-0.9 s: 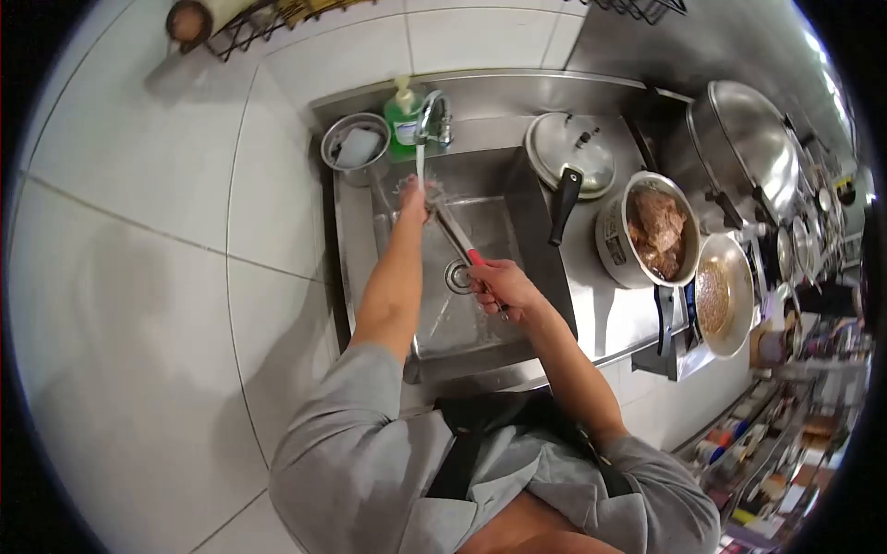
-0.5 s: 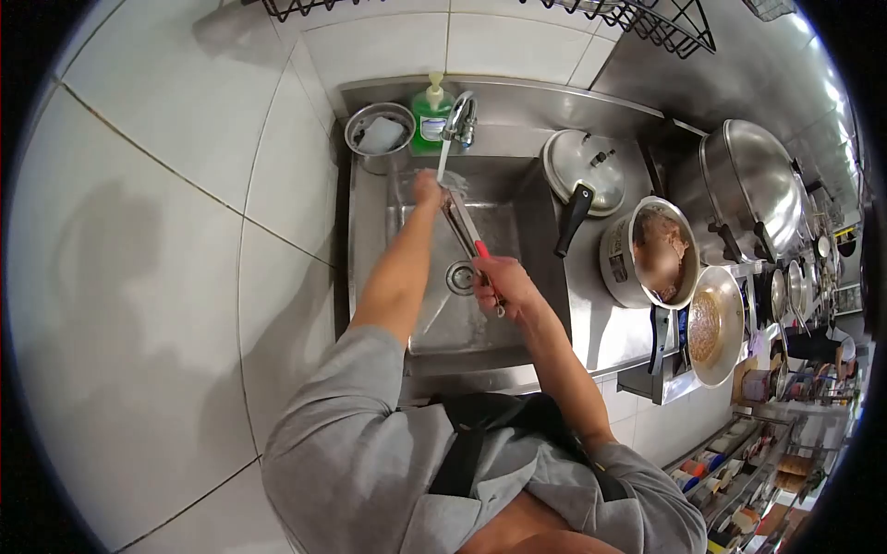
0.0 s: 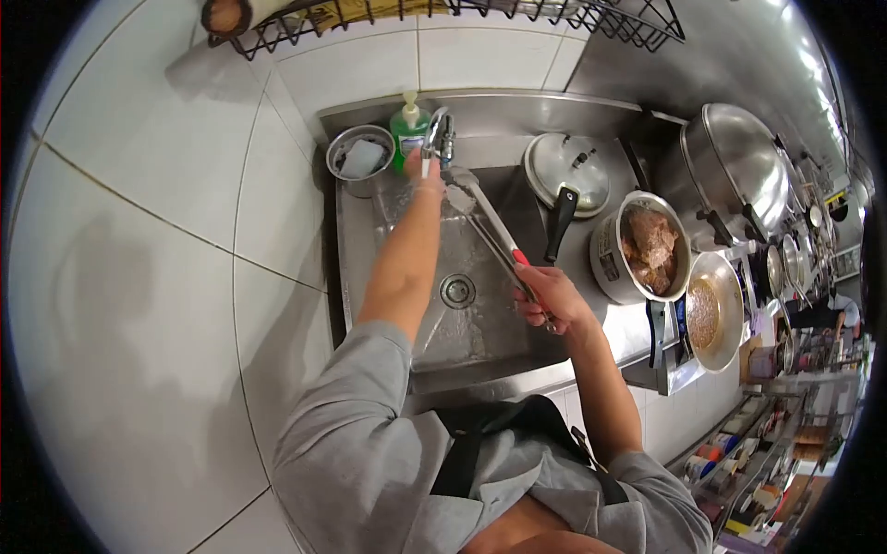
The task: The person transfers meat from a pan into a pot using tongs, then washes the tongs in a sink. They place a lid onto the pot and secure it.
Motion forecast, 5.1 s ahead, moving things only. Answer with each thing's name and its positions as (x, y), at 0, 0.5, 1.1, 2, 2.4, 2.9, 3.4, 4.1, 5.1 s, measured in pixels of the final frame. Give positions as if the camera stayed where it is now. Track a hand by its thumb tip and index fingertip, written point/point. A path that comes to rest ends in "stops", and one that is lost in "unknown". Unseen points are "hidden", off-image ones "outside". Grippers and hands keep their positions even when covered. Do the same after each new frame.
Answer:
metal tongs with red grips: (504, 248) (463, 308) (470, 298) hidden hidden (663, 28) stops
pressure cooker lid with black handle: (568, 176) (568, 176) (568, 176) (568, 176) (568, 176) (570, 172) (609, 164) (712, 243) (656, 246)
left hand: (420, 149)/(417, 142) (455, 272)/(455, 278) (461, 259)/(458, 267) unknown
right hand: (519, 261)/(515, 278) (470, 325)/(479, 327) (499, 338)/(500, 314) unknown

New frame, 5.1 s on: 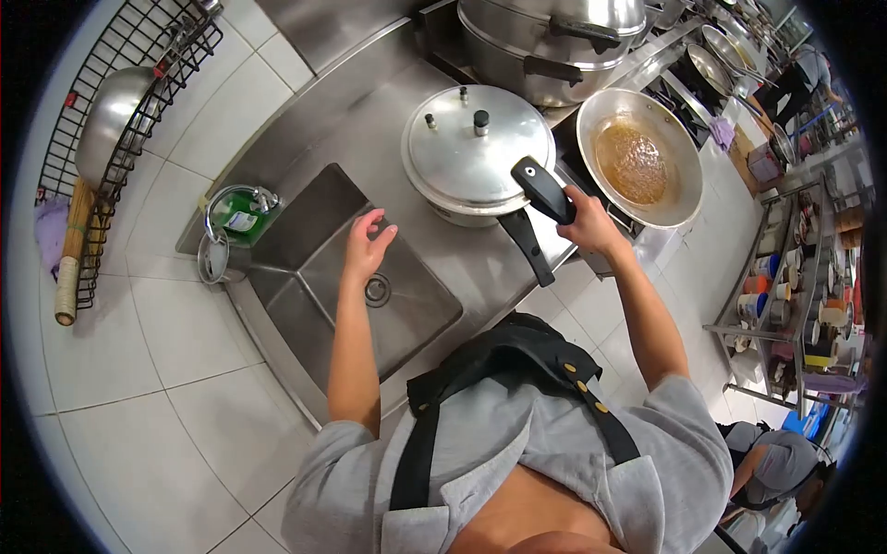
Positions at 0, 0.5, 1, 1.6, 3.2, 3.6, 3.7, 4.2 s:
left hand: (395, 226)/(384, 209) (529, 252)/(532, 247) (537, 250)/(537, 247) (533, 254)/(534, 248) (521, 271)/(526, 271) (413, 322)/(410, 308) (416, 312)/(414, 299) (665, 372)/(673, 342)
right hand: (564, 223)/(565, 199) (548, 212)/(558, 170) (552, 219)/(559, 177) (552, 211)/(560, 170) (571, 237)/(582, 221) (581, 406)/(598, 392) (576, 400)/(591, 386) (681, 397)/(683, 384)

